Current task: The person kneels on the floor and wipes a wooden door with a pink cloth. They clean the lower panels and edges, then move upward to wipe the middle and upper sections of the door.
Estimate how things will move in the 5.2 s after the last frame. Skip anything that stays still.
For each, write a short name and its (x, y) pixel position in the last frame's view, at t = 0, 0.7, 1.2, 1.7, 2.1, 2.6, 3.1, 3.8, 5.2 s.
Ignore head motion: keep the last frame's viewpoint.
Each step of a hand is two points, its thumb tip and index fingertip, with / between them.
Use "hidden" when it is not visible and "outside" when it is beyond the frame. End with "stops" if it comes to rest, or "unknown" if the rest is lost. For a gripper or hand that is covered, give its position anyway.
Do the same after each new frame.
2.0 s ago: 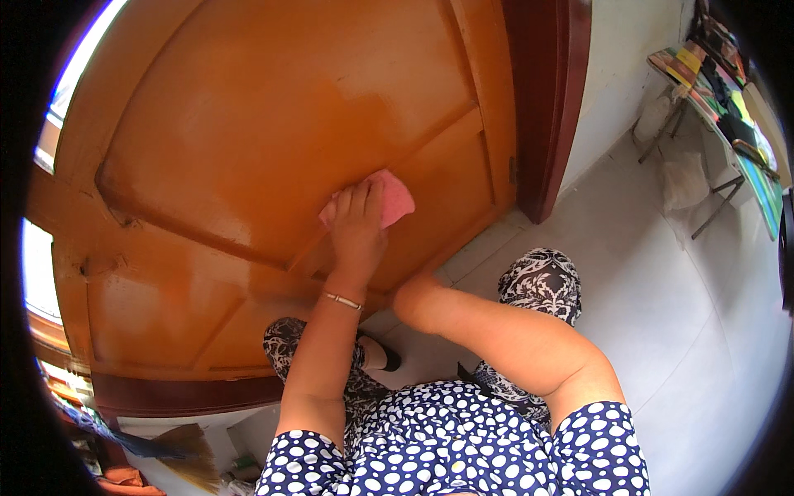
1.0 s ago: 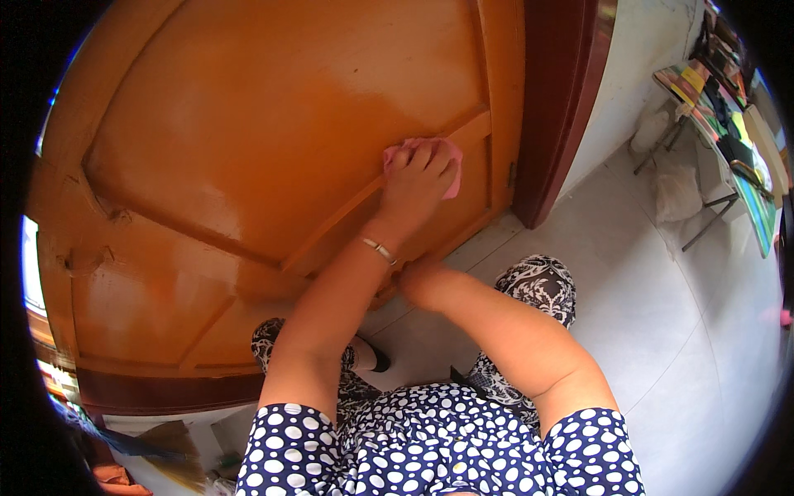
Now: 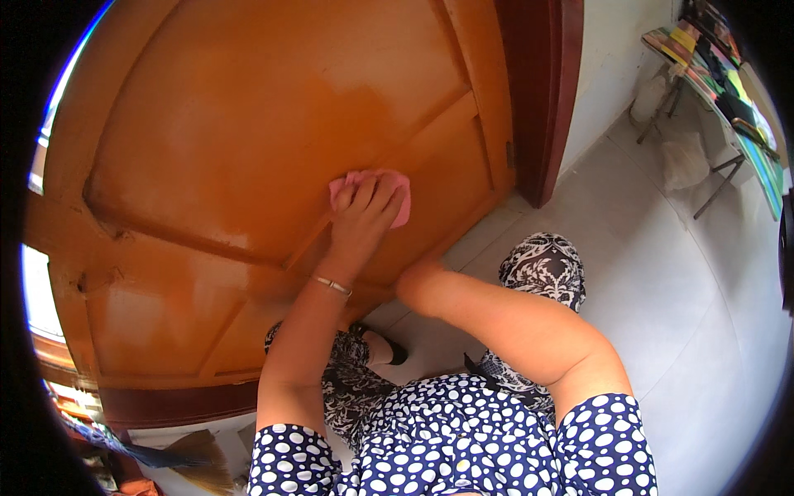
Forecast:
pink cloth: (373, 195) (464, 115) (366, 208) (309, 276) (370, 204) (450, 126) (394, 196) (268, 208) (310, 70)
left hand: (386, 211)/(399, 190) (477, 127)/(484, 114) (377, 224)/(388, 204) (321, 290)/(329, 270) (385, 219)/(396, 197) (463, 139)/(468, 127) (407, 206)/(414, 192) (278, 221)/(283, 186) (314, 83)/(331, 47)
right hand: (412, 298)/(406, 294) (375, 273)/(367, 252) (416, 280)/(405, 273) (419, 291)/(409, 285) (414, 301)/(406, 295) (395, 302)/(382, 287) (410, 289)/(405, 276) (417, 286)/(416, 280) (427, 284)/(415, 277)

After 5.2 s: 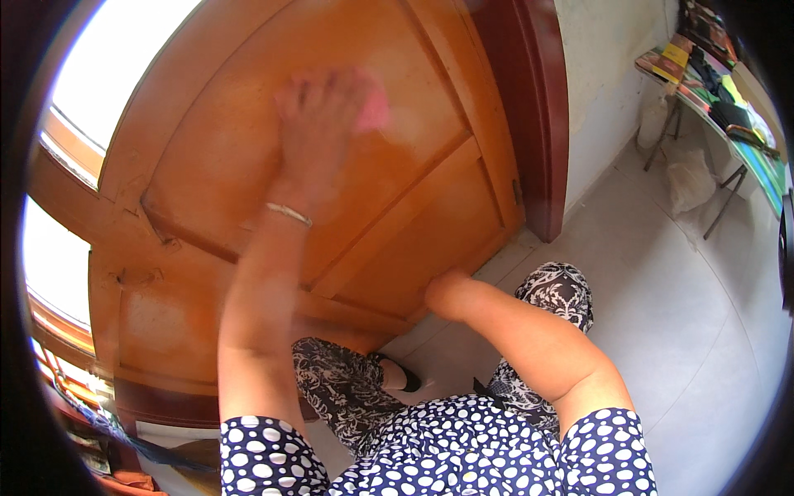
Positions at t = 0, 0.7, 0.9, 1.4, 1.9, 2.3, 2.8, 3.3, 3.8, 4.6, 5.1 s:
pink cloth: (341, 102) (375, 115) (399, 139) (394, 96) (365, 14) (411, 72) (450, 143) (387, 45) (398, 34) (466, 146) (400, 210)
left hand: (345, 114)/(361, 82) (378, 125)/(397, 97) (403, 151)/(421, 127) (391, 109)/(415, 80) (377, 3)/outside (414, 86)/(437, 62) (460, 153)/(468, 139) (394, 58)/(404, 35) (411, 43)/(426, 19) (476, 156)/(479, 141) (404, 222)/(412, 193)
right hand: (444, 307)/(433, 300) (444, 316)/(436, 312) (443, 311)/(433, 308) (439, 310)/(434, 304) (439, 314)/(433, 310) (438, 321)/(431, 316) (441, 323)/(432, 317) (440, 307)/(429, 298) (442, 307)/(432, 298) (448, 303)/(436, 290) (457, 305)/(449, 285)

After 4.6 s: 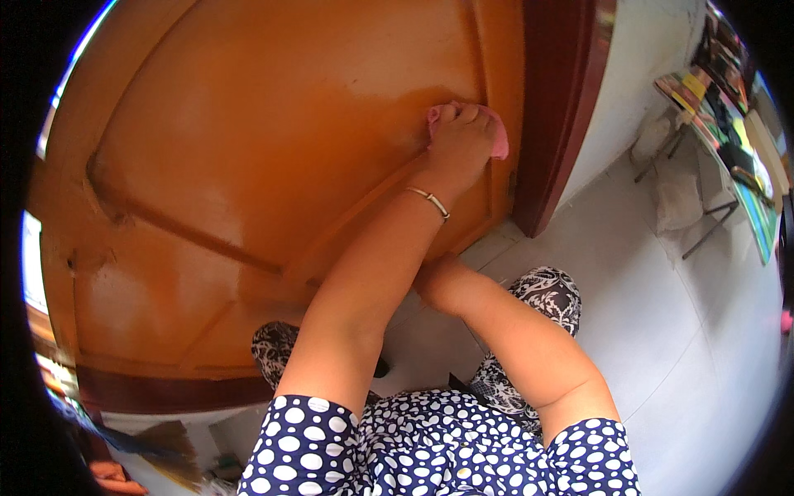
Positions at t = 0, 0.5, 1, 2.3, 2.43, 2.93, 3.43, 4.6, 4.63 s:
pink cloth: (470, 130) (391, 190) (292, 274) (470, 139) (436, 161) (310, 268) (354, 231) (356, 150) (349, 160)
left hand: (480, 143)/(485, 128) (394, 203)/(407, 173) (299, 284)/(298, 256) (475, 145)/(484, 125) (439, 171)/(451, 148) (313, 279)/(313, 249) (356, 241)/(360, 209) (377, 180)/(391, 163) (369, 191)/(382, 174)
right hand: (430, 293)/(417, 277) (438, 295)/(431, 273) (440, 293)/(434, 279) (416, 291)/(404, 275) (423, 297)/(415, 283) (434, 301)/(423, 285) (428, 301)/(421, 295) (426, 296)/(414, 281) (427, 296)/(415, 281)

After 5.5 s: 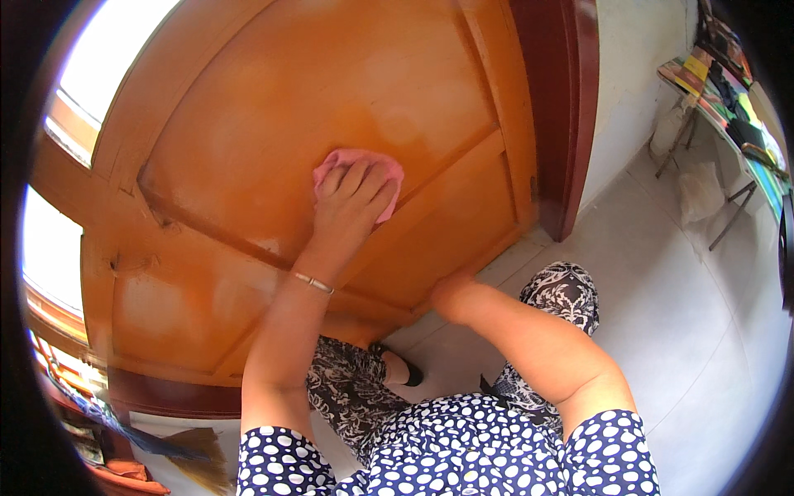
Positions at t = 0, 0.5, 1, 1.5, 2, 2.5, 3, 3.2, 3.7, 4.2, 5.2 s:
pink cloth: (359, 182) (454, 96) (355, 146) (345, 179) (315, 186) outside (164, 117) (224, 213) hidden (289, 194) (225, 189)
left hand: (379, 202)/(391, 184) (473, 119)/(481, 113) (371, 168)/(388, 154) (370, 208)/(370, 162) (324, 247)/(306, 211) (353, 310)/(357, 289) (340, 310)/(337, 295) (323, 301)/(320, 296) (317, 292)/(314, 294) stops
right hand: (440, 303)/(438, 299) (447, 300)/(439, 291) (447, 297)/(437, 284) (382, 241)/(363, 188) (351, 203)/(302, 181) outside (209, 152)/(137, 87) (273, 225)/(191, 190) unknown

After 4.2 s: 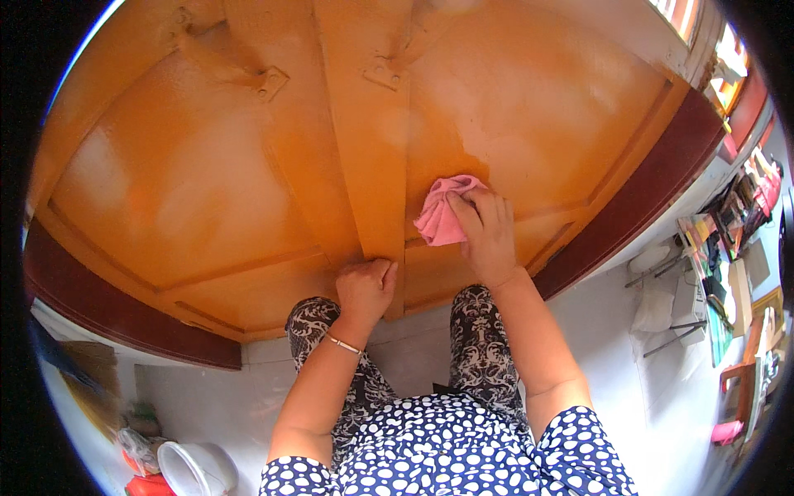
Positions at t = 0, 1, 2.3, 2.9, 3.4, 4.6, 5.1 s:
pink cloth: (448, 210) (429, 191) (531, 73) (628, 95) (485, 62) (616, 112) (525, 121)
right hand: (463, 219)/(451, 193) (433, 209)/(418, 183) (531, 95)/(540, 48) (612, 103)/(632, 85) (499, 81)/(500, 32) (606, 123)/(620, 101) (504, 137)/(531, 100)

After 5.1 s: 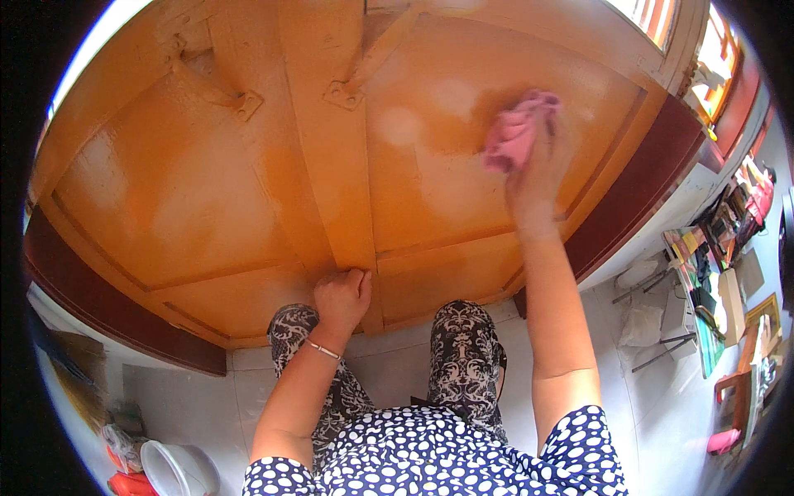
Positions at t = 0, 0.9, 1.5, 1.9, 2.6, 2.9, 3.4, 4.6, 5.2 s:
pink cloth: (520, 130) (411, 216) (588, 154) (534, 173) (399, 109) (405, 191) (428, 187) (496, 108) (472, 224)
right hand: (498, 146)/(527, 108) (411, 235)/(397, 215) (578, 160)/(595, 144) (541, 170)/(547, 160) (409, 132)/(405, 87) (401, 210)/(394, 183) (431, 204)/(419, 180) (500, 124)/(496, 93) (479, 230)/(472, 213)

